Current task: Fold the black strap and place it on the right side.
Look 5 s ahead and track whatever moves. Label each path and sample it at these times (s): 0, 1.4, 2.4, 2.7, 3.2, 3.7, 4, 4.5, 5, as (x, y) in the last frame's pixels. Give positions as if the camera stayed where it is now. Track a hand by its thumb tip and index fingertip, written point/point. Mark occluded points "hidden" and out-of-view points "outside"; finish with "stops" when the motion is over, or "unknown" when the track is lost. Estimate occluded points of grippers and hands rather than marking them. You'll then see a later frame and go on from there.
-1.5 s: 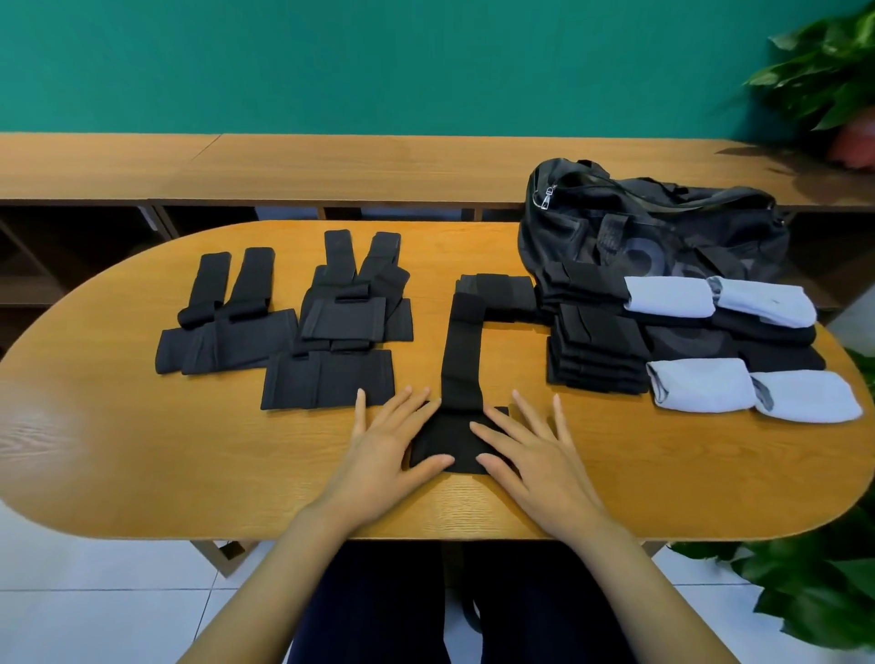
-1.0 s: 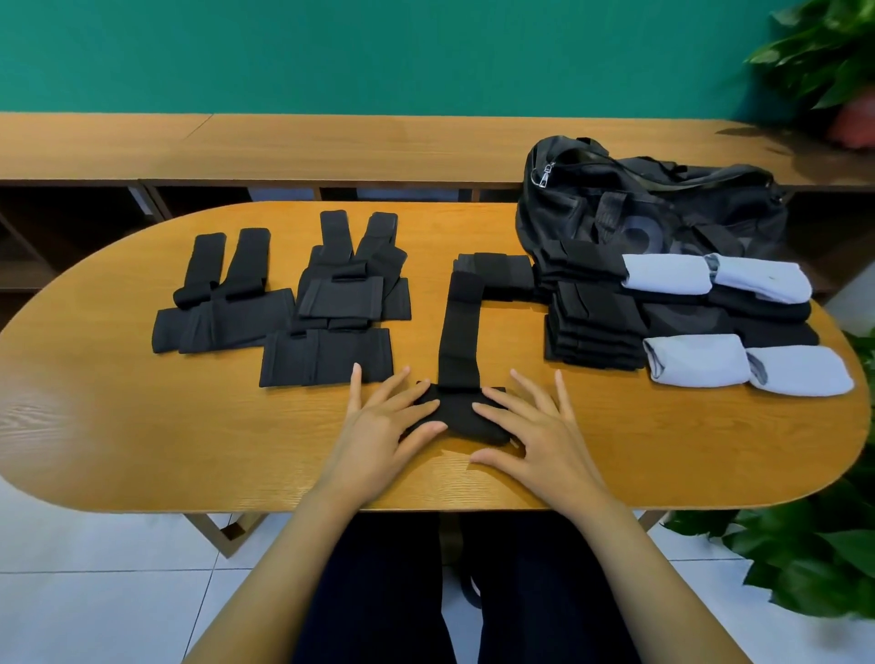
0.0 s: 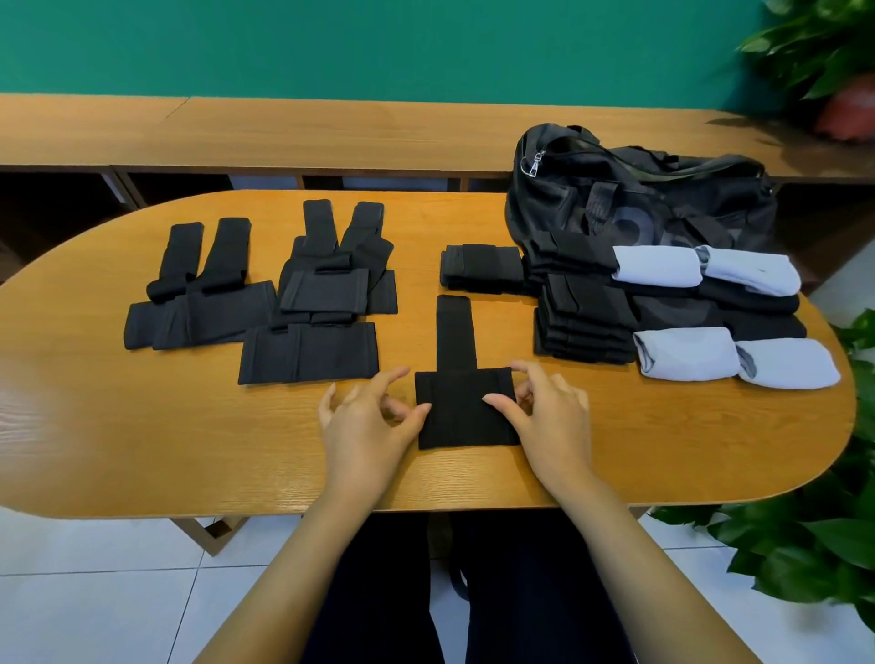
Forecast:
black wrap strap: (465, 400) (465, 411) (475, 417) (474, 425) (462, 417) (461, 412) (461, 416) (463, 376) (455, 365)
left hand: (425, 399)/(405, 360) (457, 432)/(454, 416) (443, 346)/(470, 347) (439, 352)/(457, 346) (463, 443)/(462, 386) (458, 437)/(462, 398) (456, 441)/(460, 409) (442, 367)/(422, 353) (442, 388)/(433, 348)
right hand: (486, 392)/(505, 362) (481, 431)/(479, 412) (478, 378)/(471, 379) (472, 390)/(467, 388) (476, 437)/(465, 396) (470, 454)/(467, 406) (491, 424)/(478, 406) (475, 362)/(485, 331) (460, 404)/(460, 407)

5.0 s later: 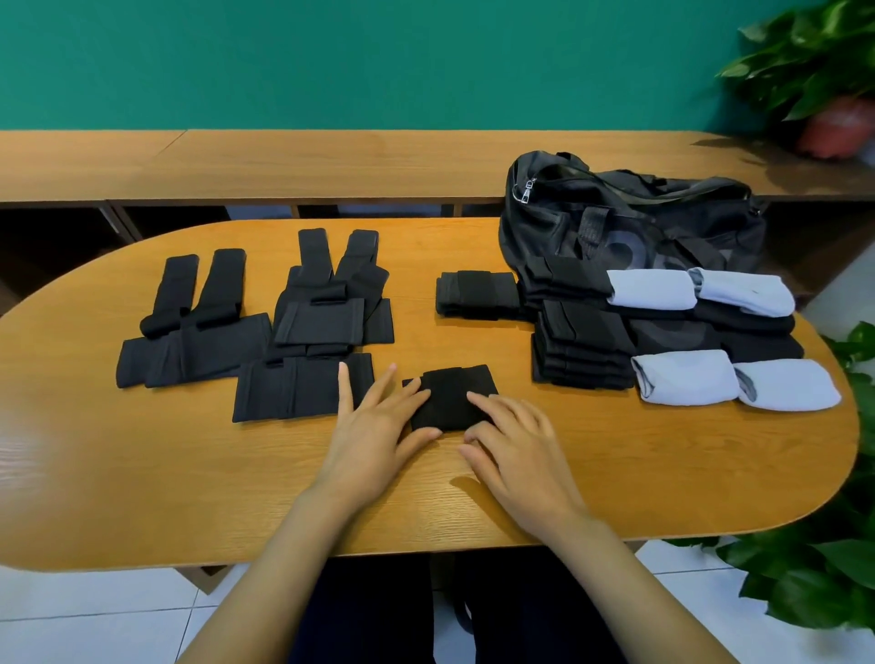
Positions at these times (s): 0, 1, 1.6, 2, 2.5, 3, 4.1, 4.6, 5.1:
black wrap strap: (453, 397) (476, 279) stops
black wrap strap: (320, 320) (320, 320) (320, 320) (320, 320) (393, 349) (435, 423) (444, 458) (439, 448) (452, 448)
left hand: (440, 423)/(430, 380) (380, 377)/(349, 340) (367, 372)/(346, 346) (349, 374)/(320, 342) (339, 374)/(318, 344) (344, 374)/(318, 346) (430, 508)/(422, 433) (410, 459)/(412, 439) (418, 470)/(410, 458)
right hand: (459, 439)/(459, 440) (467, 293)/(472, 298) (434, 316)/(439, 303) (345, 365)/(354, 343) (423, 407)/(428, 369) (483, 448)/(474, 451) (470, 449)/(460, 434) (454, 492)/(450, 437) (482, 453)/(475, 431)

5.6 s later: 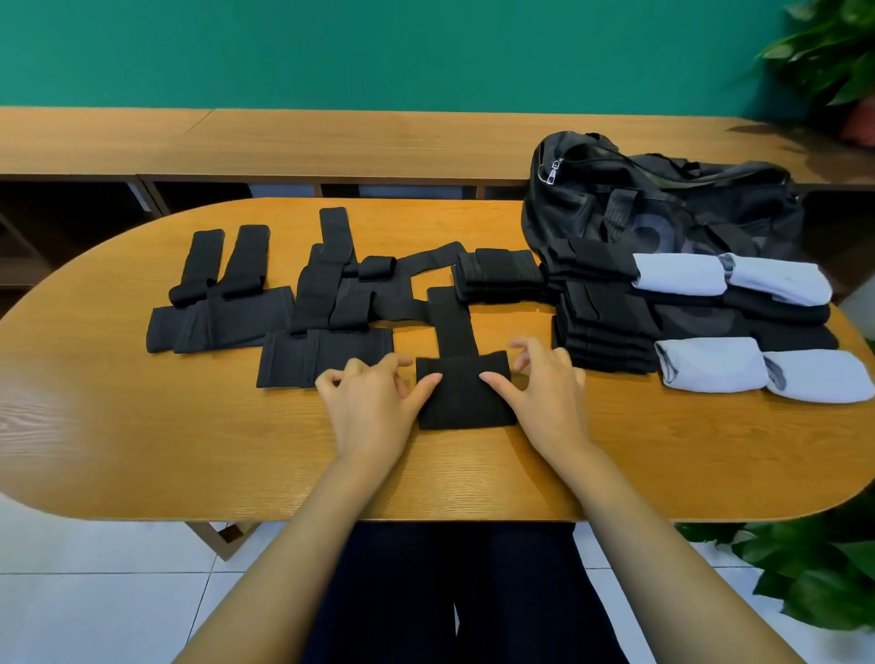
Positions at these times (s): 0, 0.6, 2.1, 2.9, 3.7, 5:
black wrap strap: (465, 386) (449, 408) (454, 414) (472, 415) (474, 421) (479, 412)
left hand: (432, 366)/(407, 350) (416, 325)/(406, 303) (488, 287)/(503, 239) (475, 460)/(467, 391) (464, 441)/(462, 419) (457, 379)/(464, 353)
right hand: (485, 367)/(508, 344) (449, 389)/(450, 358) (453, 395)/(453, 365) (485, 446)/(477, 391) (494, 434)/(492, 416) (485, 377)/(488, 362)

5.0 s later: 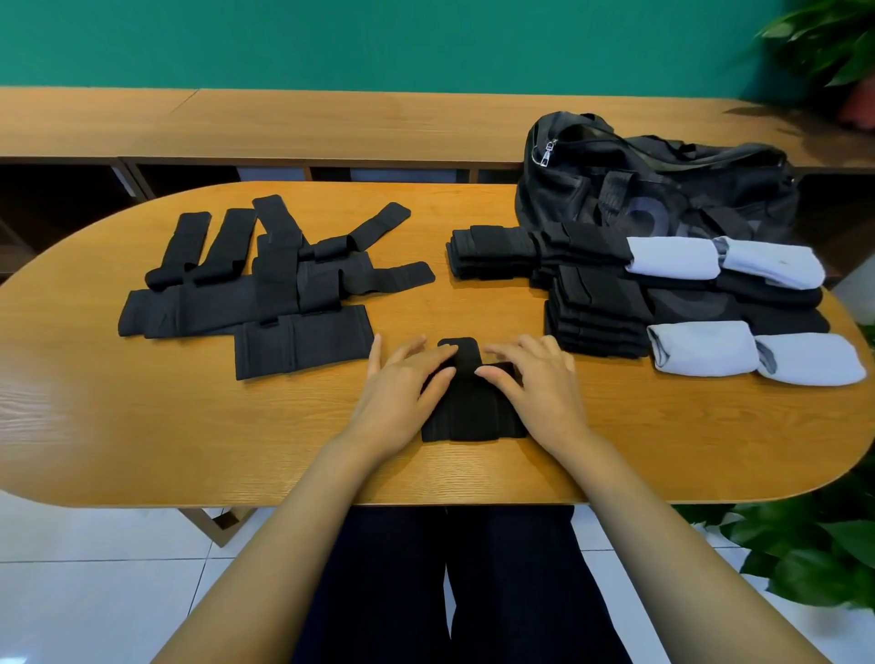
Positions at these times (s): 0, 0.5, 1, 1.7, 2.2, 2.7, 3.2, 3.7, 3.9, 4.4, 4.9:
black wrap strap: (470, 397) (465, 402) (465, 399) (463, 380) (460, 362) (474, 313) (494, 236) stops
black wrap strap: (332, 334) (332, 334) (332, 334) (332, 334) (332, 334) (332, 334) (332, 334) (332, 334) (332, 334) (368, 333) (445, 372)
left hand: (449, 364)/(456, 338) (465, 439)/(460, 371) (459, 419)/(460, 382) (431, 368)/(398, 324) (445, 382)/(435, 344) (398, 342)/(377, 313) (399, 342)/(377, 312) (383, 334)/(370, 318) (332, 343)/(324, 322) (303, 354)/(289, 334) (309, 356)/(296, 340)
right hand: (477, 362)/(481, 347) (480, 420)/(467, 370) (482, 416)/(475, 384) (470, 358)/(496, 313) (463, 395)/(464, 373) (449, 370)/(482, 340) (455, 269)/(496, 245) (435, 308)/(446, 294) (387, 363)/(394, 325) (382, 387)/(388, 339) (473, 408)/(464, 384)

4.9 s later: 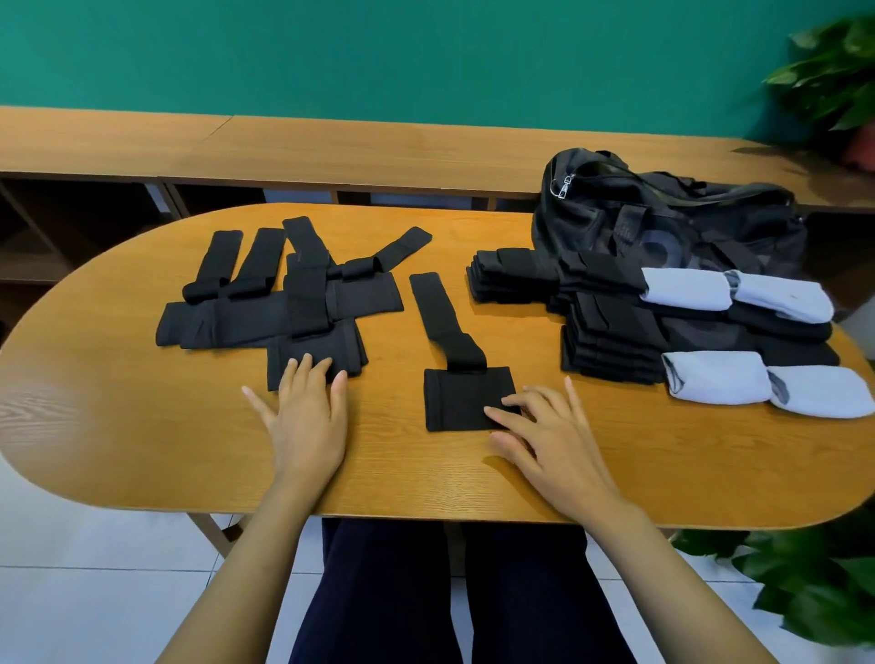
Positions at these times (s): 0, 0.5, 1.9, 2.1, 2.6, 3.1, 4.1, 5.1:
black wrap strap: (468, 392) (468, 393) (464, 396) (457, 400) (450, 400) (450, 399) (461, 404) (464, 407)
left hand: (339, 371)/(325, 355) (471, 434)/(457, 371) (431, 397)/(423, 374) (425, 392)/(398, 351) (456, 432)/(441, 370) (451, 418)/(443, 380) (445, 414)/(445, 396) (432, 378)/(447, 350)
right hand: (496, 427)/(485, 404) (497, 419)/(488, 383) (493, 362)/(489, 359) (479, 361)/(478, 350) (458, 424)/(448, 379) (463, 423)/(452, 388) (482, 406)/(470, 398) (467, 379)/(468, 375)

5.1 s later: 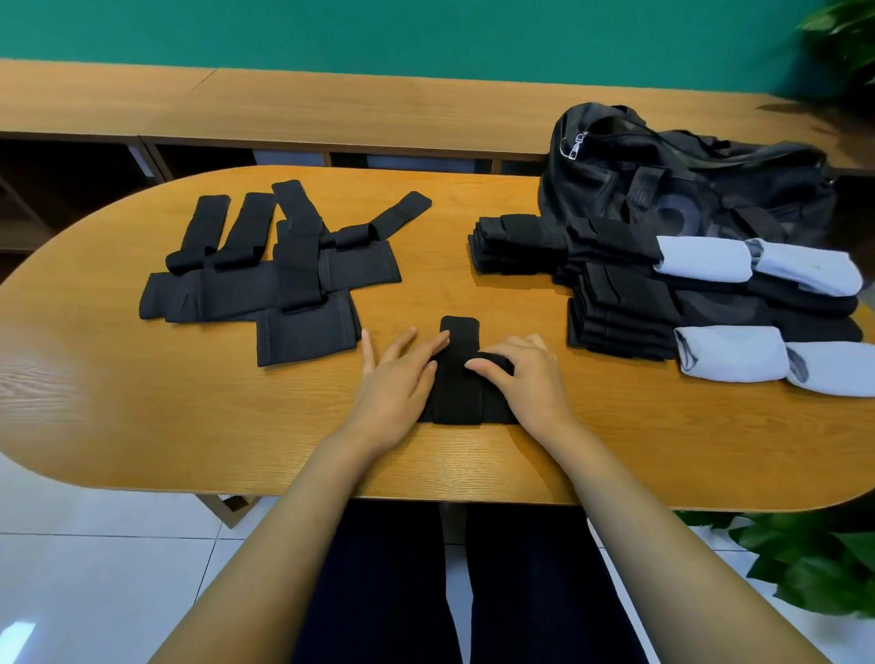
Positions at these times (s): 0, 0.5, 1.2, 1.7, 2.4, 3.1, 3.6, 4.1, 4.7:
black wrap strap: (463, 383) (462, 386) (474, 397) (473, 391) (472, 373) (469, 347) (474, 325) (517, 303) (532, 306)
left hand: (430, 354)/(446, 324) (439, 364)/(449, 329) (467, 437)/(467, 373) (466, 416)/(467, 374) (461, 373)/(452, 352) (452, 379)/(443, 329) (449, 341)/(442, 322) (411, 342)/(399, 315) (413, 363)/(385, 329)
right hand: (467, 355)/(469, 351) (470, 405)/(458, 370) (490, 434)/(477, 378) (487, 421)/(480, 382) (491, 372)/(487, 356) (490, 358)/(487, 329) (459, 380)/(472, 364) (469, 343)/(493, 301) (477, 359)/(487, 332)

